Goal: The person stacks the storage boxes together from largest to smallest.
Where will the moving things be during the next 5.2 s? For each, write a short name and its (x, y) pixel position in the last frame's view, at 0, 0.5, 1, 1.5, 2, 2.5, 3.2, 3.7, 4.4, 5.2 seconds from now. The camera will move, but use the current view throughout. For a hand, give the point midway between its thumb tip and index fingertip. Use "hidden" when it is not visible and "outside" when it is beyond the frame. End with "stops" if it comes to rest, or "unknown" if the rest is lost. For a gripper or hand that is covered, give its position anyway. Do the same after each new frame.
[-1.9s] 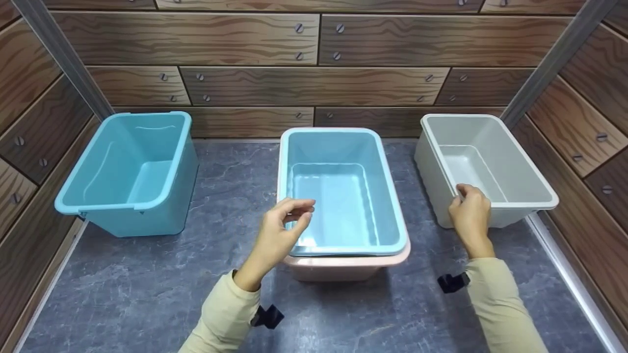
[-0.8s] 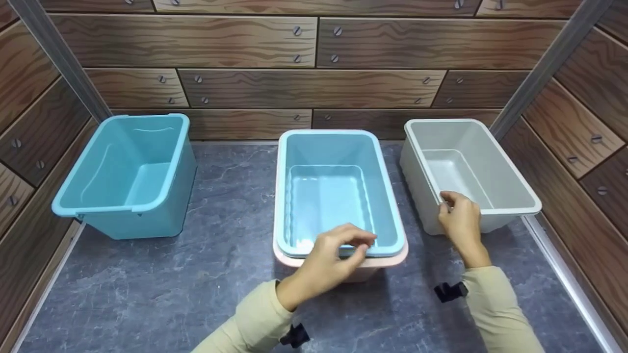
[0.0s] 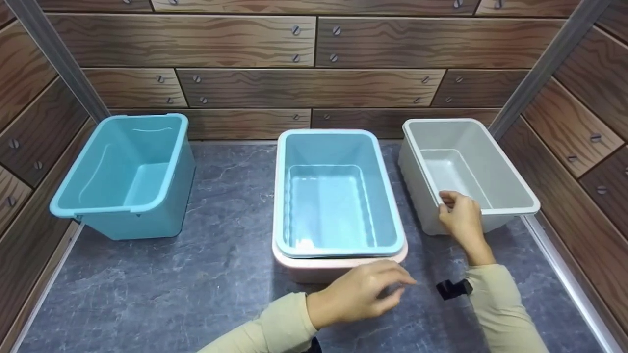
light gray plastic storage box: (464, 174) (460, 176) (460, 176) (455, 178) (454, 180) (451, 182) (445, 185) (441, 189) stops
left hand: (415, 289) (420, 305) (423, 288) (425, 277) (427, 268) (424, 260) (421, 254) (419, 251) (419, 243) (416, 235)
right hand: (447, 203) (443, 206) (441, 206) (435, 210) (434, 210) (430, 213) (420, 219) (413, 223) (418, 220) (451, 211)

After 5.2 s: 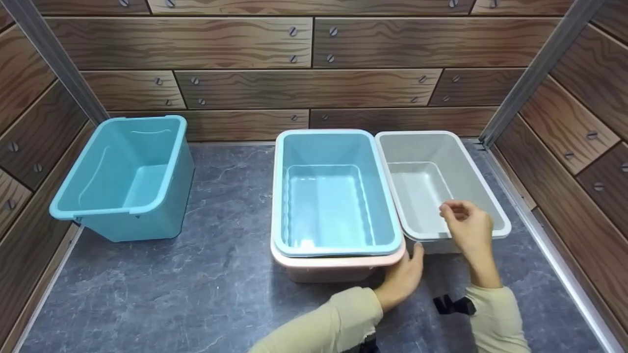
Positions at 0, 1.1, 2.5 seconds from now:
right hand: (448, 210) (507, 211) (506, 217)

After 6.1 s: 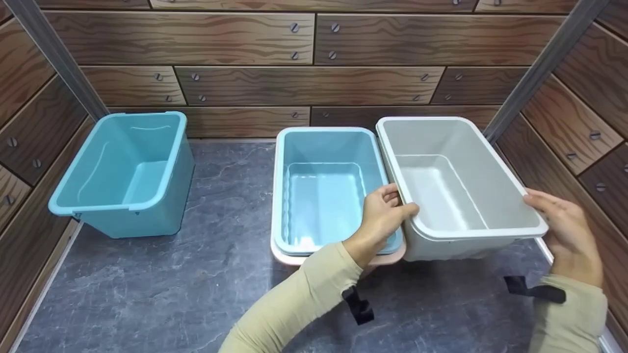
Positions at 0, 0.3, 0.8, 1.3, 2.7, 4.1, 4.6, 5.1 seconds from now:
light gray plastic storage box: (452, 184) (455, 184) (457, 183) (461, 182) (473, 176) (479, 170) (478, 165) (470, 162)
left hand: (416, 202) (417, 202) (418, 200) (421, 197) (433, 190) (436, 182) (433, 177) (424, 173)
right hand: (525, 199) (527, 199) (529, 200) (534, 198) (554, 192) unknown

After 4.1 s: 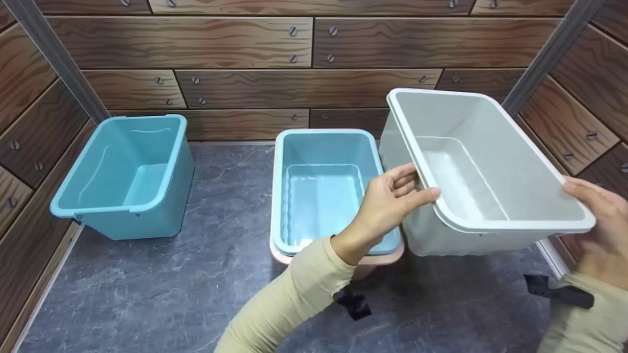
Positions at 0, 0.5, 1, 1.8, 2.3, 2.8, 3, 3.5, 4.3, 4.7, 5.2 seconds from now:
light gray plastic storage box: (475, 170) (474, 165) (466, 162) (455, 159) (455, 160) (453, 159) (454, 159) (450, 160) (441, 161) stops
left hand: (433, 182) (430, 177) (420, 173) (403, 160) stops

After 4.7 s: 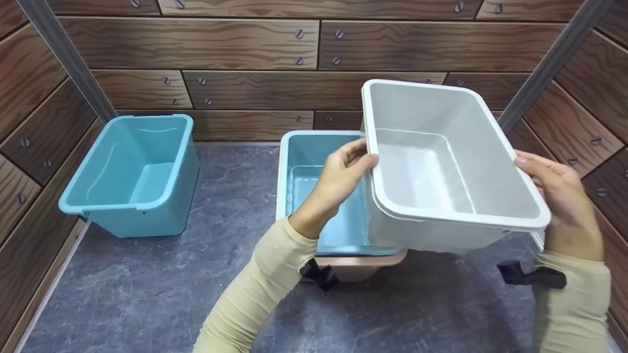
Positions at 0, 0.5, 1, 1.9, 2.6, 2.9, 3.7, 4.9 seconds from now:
light gray plastic storage box: (444, 164) (444, 163) (440, 162) (424, 160) (401, 155) (395, 155) (386, 154) (366, 150)
left hand: (382, 155) (380, 151) (374, 147) (357, 146) (330, 143) (326, 143) (319, 141) (300, 140)
right hand: (514, 163) (512, 160) (505, 158) (491, 153) (467, 146) (461, 145) (454, 144) (433, 139)

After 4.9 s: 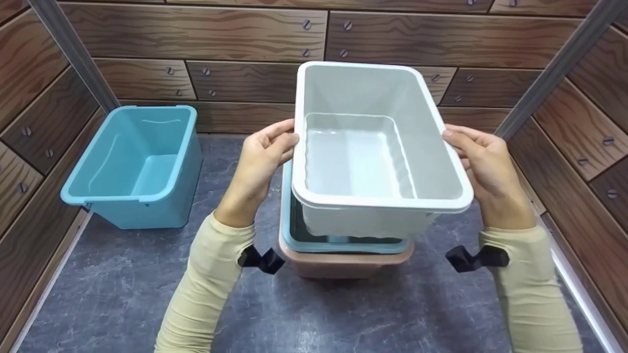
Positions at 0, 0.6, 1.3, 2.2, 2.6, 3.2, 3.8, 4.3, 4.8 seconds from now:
light gray plastic storage box: (375, 146) (371, 147) (368, 147) (363, 151) (363, 153) (361, 154) (360, 156) (358, 158) (357, 160)
left hand: (307, 135) (304, 136) (302, 137) (298, 141) (299, 143) (298, 145) (298, 147) stops
right hand: (444, 137) (441, 137) (436, 137) (431, 141) (430, 143) (429, 144) (429, 146) (426, 148) (423, 150)

